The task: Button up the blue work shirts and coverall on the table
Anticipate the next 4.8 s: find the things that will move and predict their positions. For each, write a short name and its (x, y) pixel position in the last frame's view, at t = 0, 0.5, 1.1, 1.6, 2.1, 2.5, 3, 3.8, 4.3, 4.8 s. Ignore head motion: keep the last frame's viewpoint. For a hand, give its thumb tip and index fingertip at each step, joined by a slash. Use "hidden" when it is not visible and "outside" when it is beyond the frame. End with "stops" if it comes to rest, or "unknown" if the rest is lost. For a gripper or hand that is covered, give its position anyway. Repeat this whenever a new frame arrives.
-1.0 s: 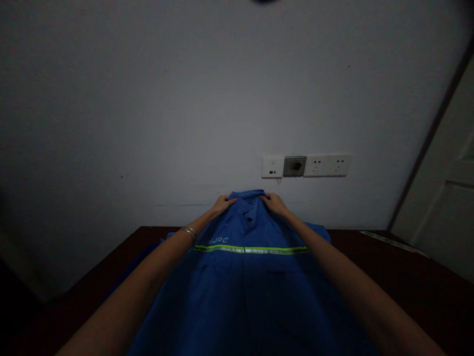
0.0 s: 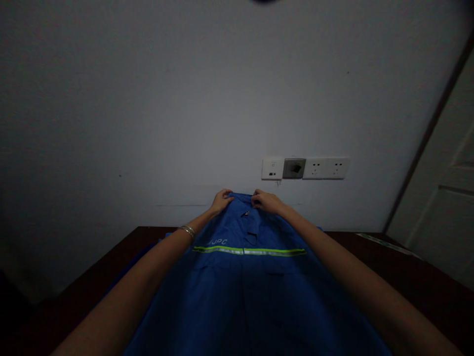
left hand: (234, 199)/(233, 192) (228, 194)/(228, 199) (229, 203)/(226, 200) (253, 215)/(254, 210) (282, 248)/(282, 235) (274, 240)/(269, 226) (295, 233)/(298, 230) (319, 234)/(316, 233) (310, 213)/(313, 211) (320, 221)/(314, 224)
right hand: (256, 207)/(253, 205) (262, 193)/(262, 192) (263, 204)/(263, 199) (355, 242)/(352, 244) (331, 252)/(333, 252) (352, 256)/(356, 257) (348, 260)/(352, 260) (343, 241)/(344, 244) (351, 260)/(359, 264) (353, 256)/(351, 247)

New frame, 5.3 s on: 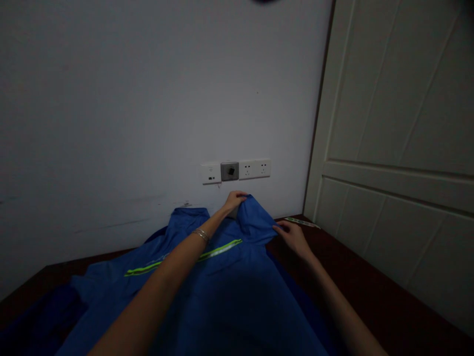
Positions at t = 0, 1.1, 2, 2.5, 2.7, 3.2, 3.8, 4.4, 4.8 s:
blue work shirt with reflective stripe: (184, 293) (186, 292) (188, 292) (191, 292) (192, 292) (192, 292) (190, 296) (195, 296) (191, 304)
left hand: (246, 199)/(249, 195) (248, 208)/(250, 205) (233, 240)/(229, 230) (235, 243)/(229, 231) (234, 243)/(230, 232) (234, 243)/(229, 232) (259, 259)/(263, 253) (277, 286)/(275, 267) (264, 273)/(270, 264)
right hand: (274, 227)/(273, 226) (278, 240)/(283, 238) unknown

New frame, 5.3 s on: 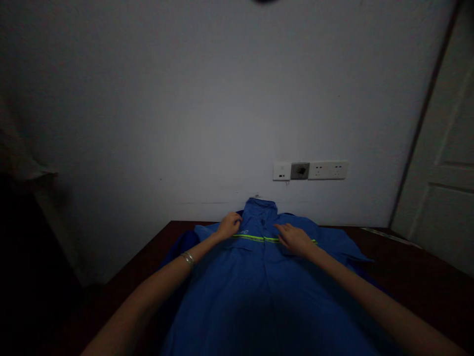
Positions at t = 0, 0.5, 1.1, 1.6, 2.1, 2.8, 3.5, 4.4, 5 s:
blue work shirt with reflective stripe: (263, 271) (265, 268) (266, 266) (266, 264) stops
left hand: (238, 223)/(243, 222) (194, 225)/(191, 235) (200, 230)/(199, 232) (202, 250)/(202, 255) (203, 253)/(202, 256) (201, 230)/(197, 228) (200, 230)/(198, 235) (200, 233)/(201, 237) (186, 244)/(186, 254)
right hand: (280, 237)/(275, 227) (204, 270)/(202, 254) (211, 257)/(207, 251) (209, 226)/(206, 226) (195, 232)/(194, 230) (212, 201)/(213, 204) (218, 198)/(218, 199) (223, 203)/(221, 203) (201, 211)/(199, 211)

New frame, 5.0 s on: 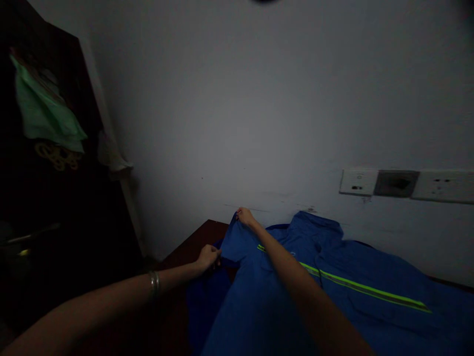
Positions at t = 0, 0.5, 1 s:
blue work shirt with reflective stripe: (321, 303) (321, 305) (325, 321)
left hand: (221, 250)/(220, 260) (222, 260)/(220, 269) (223, 256)/(220, 261)
right hand: (238, 215)/(236, 214) (250, 229)/(247, 224) unknown

